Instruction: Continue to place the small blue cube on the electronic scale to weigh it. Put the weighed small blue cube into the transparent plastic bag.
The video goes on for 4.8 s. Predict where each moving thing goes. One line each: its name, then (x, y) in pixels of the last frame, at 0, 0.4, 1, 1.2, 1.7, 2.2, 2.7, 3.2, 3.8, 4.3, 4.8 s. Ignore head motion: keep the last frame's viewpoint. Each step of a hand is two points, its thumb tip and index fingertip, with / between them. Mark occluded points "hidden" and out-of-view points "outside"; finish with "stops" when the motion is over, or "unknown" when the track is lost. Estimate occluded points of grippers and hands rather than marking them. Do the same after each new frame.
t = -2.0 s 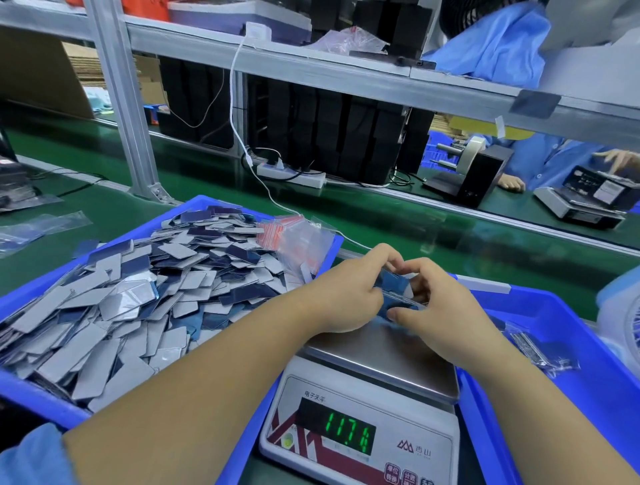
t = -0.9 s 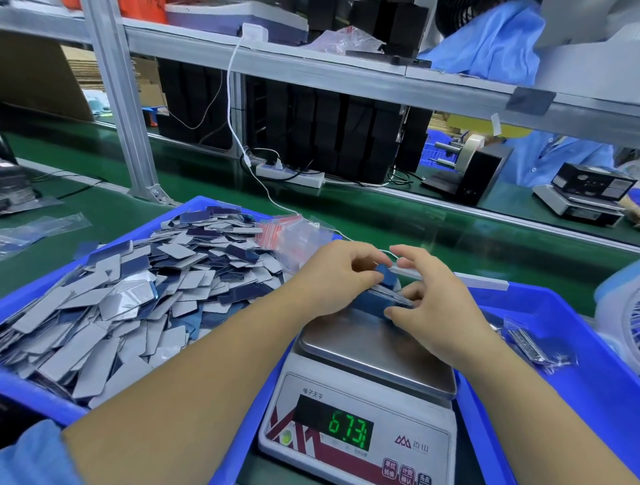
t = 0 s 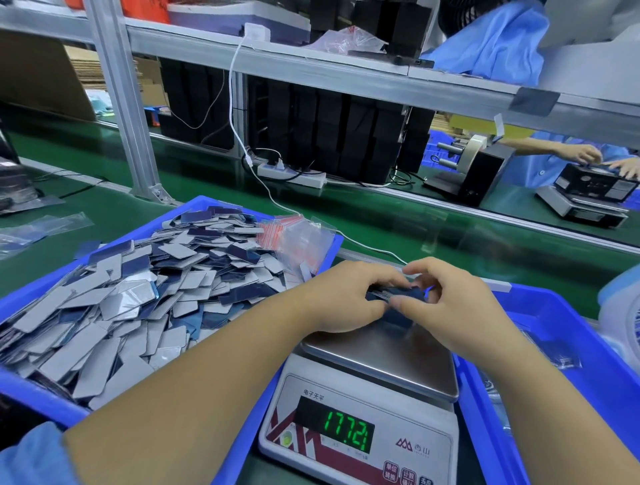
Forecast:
stack of small blue plates: (398, 301) (397, 307) (398, 301) (392, 298) (390, 306) (391, 298) (415, 265) (408, 269) (389, 308) (391, 290) (401, 268)
small transparent zip bag: hidden hidden hidden hidden (299, 242) (323, 221) (389, 235) (361, 237) (362, 235) (350, 232) (353, 226)
left hand: (381, 299)/(410, 281) (382, 301)/(409, 277) (375, 308)/(425, 265) (365, 274)/(397, 244) (277, 259)/(275, 254) (307, 220)/(316, 225) (387, 259)/(380, 254) (381, 271)/(377, 278) (373, 256)/(377, 262) (374, 234)/(358, 262) (381, 231)/(387, 258)
right hand: (390, 300)/(401, 273) (408, 279)/(406, 287) (386, 309)/(383, 293) (385, 306)/(391, 299) (385, 313)/(385, 303) (386, 300)/(391, 296) (409, 267)/(410, 260) (404, 273)/(409, 267) (386, 314)/(389, 306) (388, 296)/(387, 291) (396, 270)/(393, 260)

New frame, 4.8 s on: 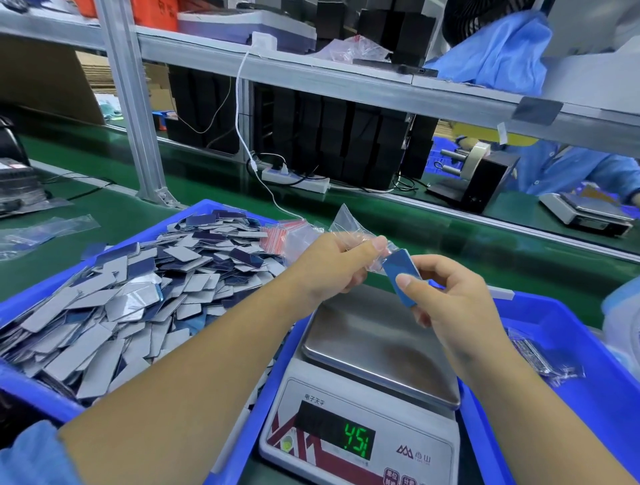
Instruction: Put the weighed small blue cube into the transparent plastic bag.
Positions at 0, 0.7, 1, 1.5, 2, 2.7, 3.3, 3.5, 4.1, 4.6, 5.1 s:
stack of small blue plates: (403, 274) (405, 271) (408, 267) (399, 284) (402, 276) (379, 253) (383, 263) (386, 288) (388, 307) (390, 313) (391, 304)
small transparent zip bag: (356, 232) (362, 233) (362, 238) (371, 234) (376, 238) (369, 241) (384, 256) (388, 283) (390, 301) (391, 306) (392, 297)
left hand: (384, 237)/(389, 264) (387, 250)/(400, 260) (391, 256)/(400, 261) (393, 265)/(400, 262) (400, 276)/(410, 272) (399, 266)/(400, 258) (407, 282)/(413, 270) (392, 291)/(401, 266) (392, 294)/(401, 276) (392, 290)/(396, 280) (386, 277)/(383, 274)
right hand: (398, 276)/(395, 266) (399, 275)/(398, 259) (403, 272)/(401, 256) (394, 287)/(403, 263) (398, 282)/(411, 258) (400, 277)/(405, 266) (410, 266)/(409, 274) (397, 277)/(408, 276) (401, 282)/(408, 265) (404, 289)/(405, 267) (413, 281)/(418, 265)

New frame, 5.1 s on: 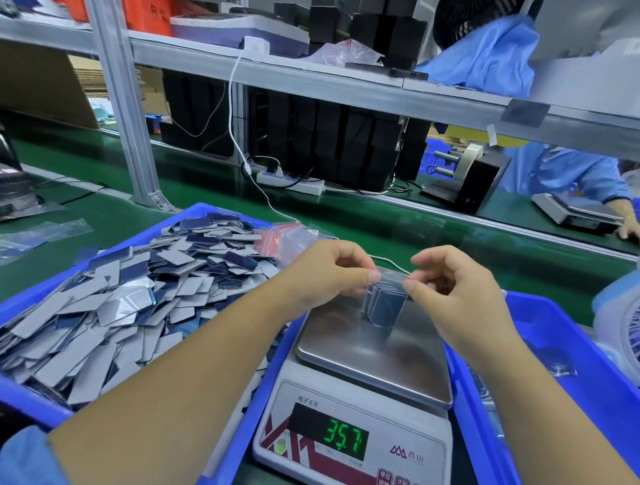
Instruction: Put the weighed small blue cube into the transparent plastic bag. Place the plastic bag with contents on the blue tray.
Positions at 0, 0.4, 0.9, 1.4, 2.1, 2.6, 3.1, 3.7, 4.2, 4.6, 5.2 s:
stack of small blue plates: (384, 305) (381, 308) (381, 312) (381, 313) (379, 332) (379, 332) (379, 332) (379, 322) hidden hidden hidden
small transparent zip bag: (385, 298) (383, 301) (381, 305) (381, 307) (379, 327) (379, 327) (379, 327) (378, 320) hidden hidden hidden
left hand: (379, 278)/(375, 275) (373, 276)/(369, 275) (382, 281)/(381, 281) (388, 286)/(384, 283) (371, 279)/(372, 284) (368, 263)/(365, 285) (375, 272)/(368, 292) (378, 278)/(366, 297) (386, 288)/(382, 306) (370, 253)/(363, 277) (263, 342)/(271, 304)
right hand: (405, 282)/(410, 265) (401, 280)/(418, 271) (394, 284)/(404, 278) (391, 283)/(409, 274) (397, 299)/(395, 299) (403, 294)/(400, 299) (375, 301)/(386, 306) (350, 340)/(364, 306) (485, 332)/(489, 333) (446, 309)/(435, 315) (357, 317)/(352, 318)

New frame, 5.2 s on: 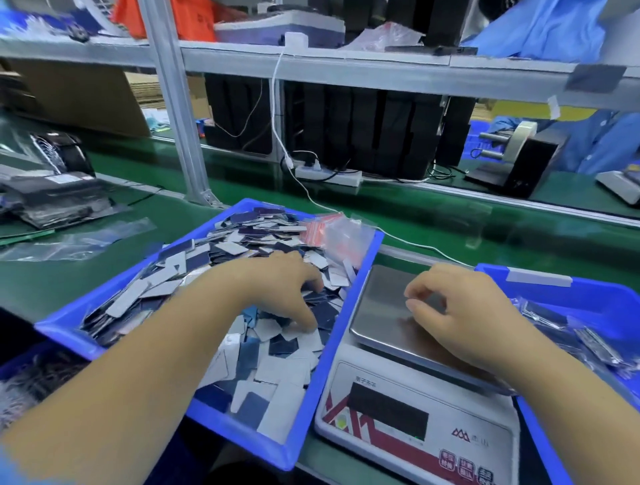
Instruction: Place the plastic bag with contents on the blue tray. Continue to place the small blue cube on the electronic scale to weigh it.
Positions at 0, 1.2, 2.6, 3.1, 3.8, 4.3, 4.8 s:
bunch of blue and white plates: hidden hidden (396, 281) (438, 321) (422, 319) stops
left hand: (317, 326)/(321, 290) (321, 273)/(325, 258) (393, 267)/(408, 264) (461, 325)/(459, 316) (397, 261)/(416, 270) (401, 263)/(413, 262) (320, 328)/(329, 300)
right hand: (410, 301)/(404, 303) (418, 305)/(413, 307) (457, 274)/(451, 282) (470, 272)/(462, 282) (449, 290)/(451, 296) (448, 290)/(453, 282) (445, 290)/(447, 296)

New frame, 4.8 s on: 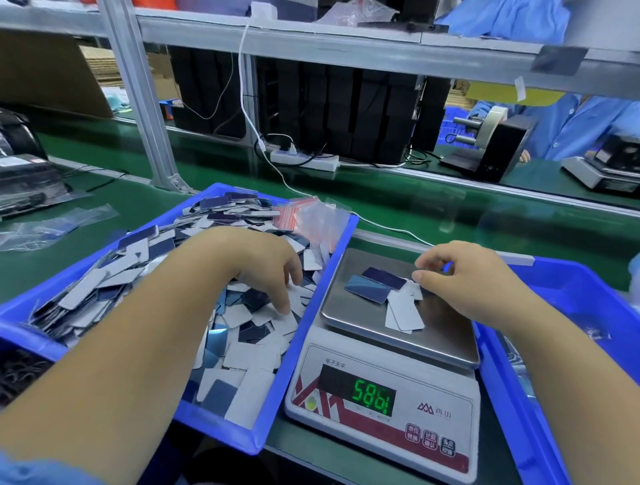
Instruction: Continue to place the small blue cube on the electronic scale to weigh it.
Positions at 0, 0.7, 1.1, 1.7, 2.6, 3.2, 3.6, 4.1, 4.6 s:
pair of dark blue plates: hidden hidden hidden (384, 266) (401, 288) stops
single small blue plate: hidden hidden hidden hidden hidden hidden hidden (286, 292) (415, 273)
left hand: (291, 313)/(302, 285) (269, 296)/(289, 286) (267, 291)/(285, 285) (381, 248)/(378, 251) (326, 248)/(340, 251) (289, 311)/(297, 292) (286, 314)/(291, 295) (285, 296)/(281, 289) (403, 260)/(411, 261)
right hand: (414, 271)/(417, 276) (413, 273)/(415, 275) (412, 273)/(414, 275) (432, 263)/(432, 273) (421, 270)/(427, 276) (418, 271)/(423, 274) (416, 272)/(421, 273) (414, 274)/(419, 274) (440, 252)/(437, 261)

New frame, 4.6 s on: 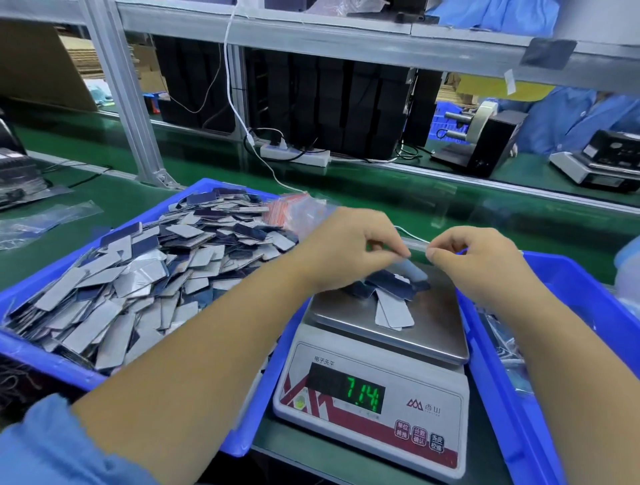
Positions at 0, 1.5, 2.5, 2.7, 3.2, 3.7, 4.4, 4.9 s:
bunch of blue and white plates: (385, 300) (386, 297) (387, 286) (386, 280) (402, 247) (392, 274) (400, 273) (399, 266)
left hand: (392, 255)/(401, 256) (359, 288)/(372, 267) (381, 291)/(375, 277) (376, 283)/(371, 286) (388, 265)/(382, 259) (389, 291)/(381, 278) (384, 284)/(396, 264) (392, 279)/(397, 246)
right hand: (430, 247)/(427, 257) (393, 295)/(407, 280) (388, 282)/(401, 277) (390, 274)/(393, 272) (418, 245)/(415, 247) (391, 282)/(391, 267) (388, 289)/(386, 263) (392, 280)/(382, 244)

